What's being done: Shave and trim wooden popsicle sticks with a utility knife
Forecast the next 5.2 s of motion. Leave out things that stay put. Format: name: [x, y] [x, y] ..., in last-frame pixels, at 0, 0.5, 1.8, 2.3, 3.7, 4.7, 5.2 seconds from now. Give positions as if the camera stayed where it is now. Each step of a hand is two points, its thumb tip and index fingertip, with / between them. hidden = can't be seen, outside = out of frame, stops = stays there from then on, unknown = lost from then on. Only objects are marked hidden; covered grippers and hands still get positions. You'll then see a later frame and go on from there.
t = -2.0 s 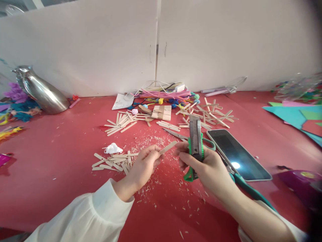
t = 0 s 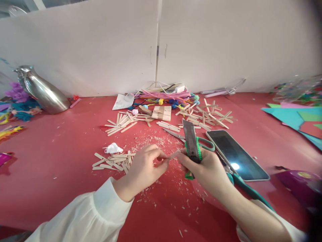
green and black utility knife: [192, 148] [194, 146] [193, 146] [180, 155] [192, 144] [184, 154] [176, 166]
wooden popsicle stick: [173, 156] [173, 156] [172, 158] [165, 149] [168, 164] [164, 148] [161, 152]
left hand: [167, 159]/[166, 163] [167, 157]/[164, 164] [166, 161]/[168, 166] [163, 150]/[162, 154] [169, 163]/[168, 171] [164, 150]/[162, 157] [163, 157]/[161, 159]
right hand: [176, 153]/[182, 162] [177, 151]/[184, 161] [177, 150]/[184, 161] [167, 161]/[168, 162] [177, 149]/[178, 151] [171, 160]/[181, 168] [172, 165]/[179, 174]

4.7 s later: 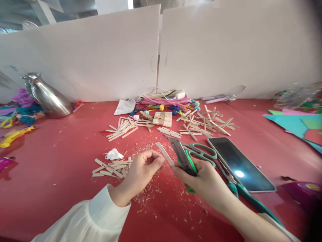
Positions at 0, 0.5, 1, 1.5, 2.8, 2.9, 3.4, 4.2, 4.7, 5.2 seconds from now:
green and black utility knife: [185, 162] [177, 175] [184, 163] [179, 167] [180, 163] [183, 161] [187, 160] [183, 160] [218, 179] [272, 237]
wooden popsicle stick: [166, 155] [162, 160] [165, 157] [165, 159] [164, 158] [165, 157] [165, 159] [161, 166] [162, 181] [168, 187]
left hand: [165, 157]/[163, 165] [164, 165]/[162, 167] [163, 158]/[162, 162] [163, 161]/[162, 165] [162, 166]/[165, 172] [158, 161]/[159, 167] [153, 148]/[155, 153] [160, 170]/[157, 178] [161, 181]/[159, 199] [164, 199]/[158, 195]
right hand: [172, 168]/[183, 176] [173, 174]/[181, 183] [172, 168]/[184, 176] [173, 172]/[181, 179] [173, 170]/[180, 176] [173, 166]/[182, 175] [173, 162]/[175, 168] [177, 159]/[177, 145] [212, 175]/[201, 156] [223, 218]/[220, 202]

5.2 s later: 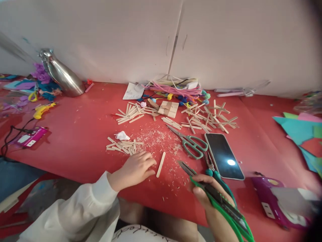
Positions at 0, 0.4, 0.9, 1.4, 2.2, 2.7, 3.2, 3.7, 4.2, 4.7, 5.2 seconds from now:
green and black utility knife: [217, 200] [208, 197] [205, 203] [199, 199] [190, 196] [196, 182] [193, 196] [189, 195] [186, 188] [189, 191] [186, 186]
left hand: [157, 171]/[153, 168] [161, 168]/[157, 169] [161, 170]/[157, 172] [163, 179]/[167, 159] [163, 180]/[165, 159] [162, 179]/[166, 160] [164, 181]/[165, 157] unknown
right hand: [192, 187]/[194, 179] [187, 183]/[187, 179] [187, 187]/[186, 179] [182, 185]/[180, 175] [175, 184]/[172, 175] [179, 174]/[176, 172] [176, 183]/[174, 176] [175, 183]/[173, 177] [171, 175]/[168, 170] [175, 186]/[175, 171] [194, 194]/[185, 180]

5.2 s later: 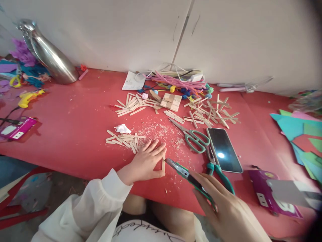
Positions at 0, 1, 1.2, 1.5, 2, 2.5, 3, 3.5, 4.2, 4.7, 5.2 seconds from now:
right hand: [201, 188]/[191, 174] [193, 180]/[188, 173] [196, 185]/[188, 174] [198, 188]/[187, 176] [200, 190]/[187, 176] [202, 194]/[183, 174] [193, 180]/[186, 171] [193, 184]/[185, 172] [193, 179]/[186, 171] [196, 183]/[187, 172] [198, 185]/[187, 173]

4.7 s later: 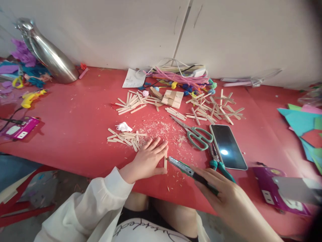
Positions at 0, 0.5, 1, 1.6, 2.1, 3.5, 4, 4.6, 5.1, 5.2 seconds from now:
right hand: [199, 180]/[190, 169] [200, 183]/[189, 170] [196, 181]/[189, 169] [197, 184]/[189, 172] [198, 187]/[189, 174] [197, 184]/[191, 172] [195, 183]/[189, 170] [195, 182]/[189, 170] [195, 184]/[189, 172] [195, 181]/[188, 170]

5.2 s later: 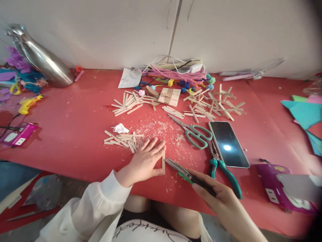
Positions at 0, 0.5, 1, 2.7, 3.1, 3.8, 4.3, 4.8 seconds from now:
green and black utility knife: [192, 179] [196, 182] [192, 190] [194, 182] [197, 184] [195, 183] [194, 182] [193, 187]
left hand: [166, 173]/[167, 148] [167, 171]/[163, 147] [154, 155]/[158, 154] [159, 208]/[171, 166] [158, 207]/[171, 168] [158, 208]/[172, 170] unknown
right hand: [193, 182]/[187, 171] [198, 189]/[192, 174] [200, 200]/[189, 183] [196, 186]/[187, 173] [202, 191]/[193, 176] unknown

